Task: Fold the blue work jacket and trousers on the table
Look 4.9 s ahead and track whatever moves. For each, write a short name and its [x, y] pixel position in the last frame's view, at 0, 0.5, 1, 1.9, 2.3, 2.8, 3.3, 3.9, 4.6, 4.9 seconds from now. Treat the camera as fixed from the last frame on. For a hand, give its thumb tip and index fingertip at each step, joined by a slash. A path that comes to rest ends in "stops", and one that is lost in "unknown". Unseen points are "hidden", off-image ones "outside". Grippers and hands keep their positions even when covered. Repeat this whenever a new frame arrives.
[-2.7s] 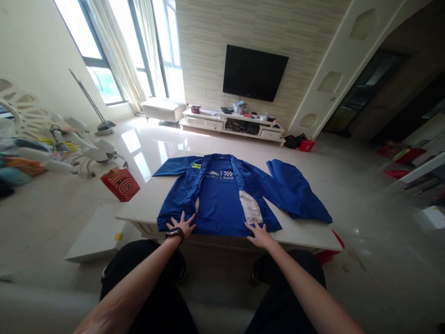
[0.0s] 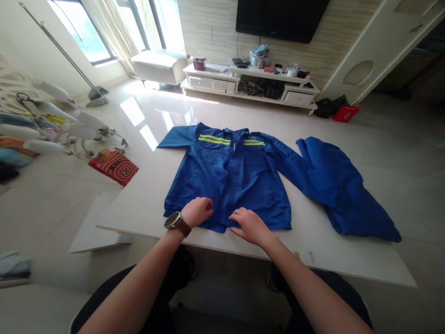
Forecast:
blue work jacket: [229, 171] [229, 172] [230, 172] [229, 172] [230, 172] [230, 171] [230, 172] [229, 191] [230, 218] [230, 216]
left hand: [211, 210]/[212, 209] [209, 225]/[215, 223] [211, 224]/[216, 222] [212, 226]/[215, 223] [212, 224]/[215, 222] [215, 220]/[218, 218] [198, 211]/[200, 202] [205, 223]/[210, 211] [219, 224]/[223, 220] [222, 220]/[226, 212]
right hand: [230, 228]/[228, 222] [229, 225]/[224, 223] [230, 231]/[220, 230] [222, 231]/[222, 233] [222, 231]/[222, 233] [230, 220]/[224, 217] [247, 218]/[242, 205] [255, 224]/[248, 214] [254, 224]/[249, 219] [252, 222]/[246, 214]

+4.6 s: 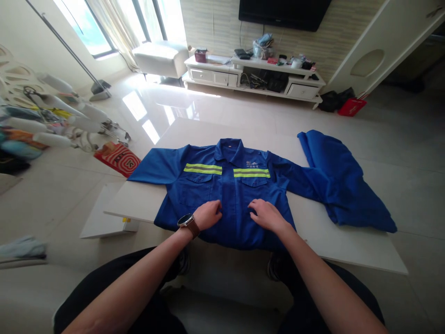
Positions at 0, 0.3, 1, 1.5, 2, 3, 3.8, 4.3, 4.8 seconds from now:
blue work jacket: [229, 207] [229, 206] [227, 219] stops
left hand: [219, 213]/[222, 209] [222, 209]/[226, 201] [228, 201]/[231, 191] [225, 195]/[226, 183] stops
right hand: [252, 213]/[248, 209] [250, 211]/[245, 204] [246, 210]/[245, 209] [246, 211]/[244, 209] [245, 210]/[244, 209] [246, 211]/[246, 211] [256, 207]/[255, 203] [258, 198]/[257, 201] [258, 203]/[256, 203]

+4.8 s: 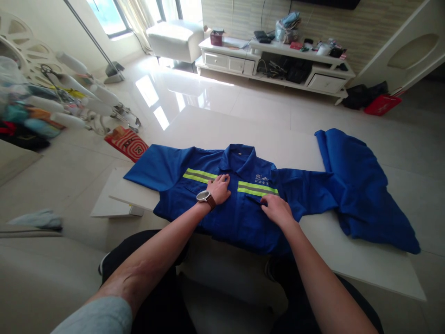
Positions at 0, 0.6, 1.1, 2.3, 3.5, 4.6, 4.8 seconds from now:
left hand: [228, 190]/[232, 178] [254, 228]/[264, 214] [253, 229]/[264, 213] [249, 221]/[252, 223] [246, 220]/[250, 222] [199, 192]/[202, 196] [198, 195]/[200, 198]
right hand: [264, 204]/[261, 203] [263, 201]/[261, 202] [265, 199]/[263, 202] [260, 214]/[257, 214] [257, 213]/[265, 213] [233, 207]/[232, 203] [204, 218]/[197, 206]

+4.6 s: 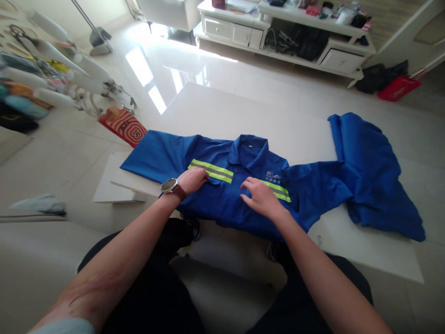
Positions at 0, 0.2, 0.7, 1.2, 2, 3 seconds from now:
left hand: [206, 179]/[209, 183] [205, 182]/[207, 184] [204, 182]/[206, 184] [205, 180]/[205, 182] [201, 176]/[204, 175] [199, 175]/[210, 169]
right hand: [244, 194]/[242, 190] [213, 206]/[206, 193] [203, 211]/[197, 192] [203, 211]/[196, 191] [204, 212]/[195, 193] [203, 206]/[195, 193]

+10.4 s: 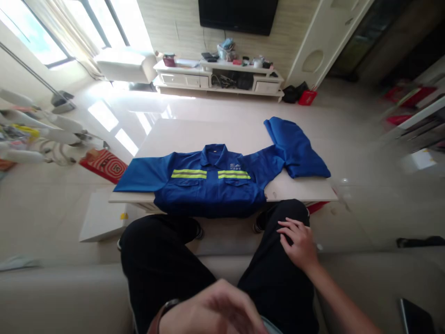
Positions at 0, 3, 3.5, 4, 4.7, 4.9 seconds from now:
blue work jacket: [211, 197] [202, 189] stops
right hand: [281, 232]/[276, 231] [282, 154]/[282, 152] [301, 152]/[307, 149] [299, 151]/[313, 141] [223, 185]/[218, 178] [226, 185]/[219, 179]

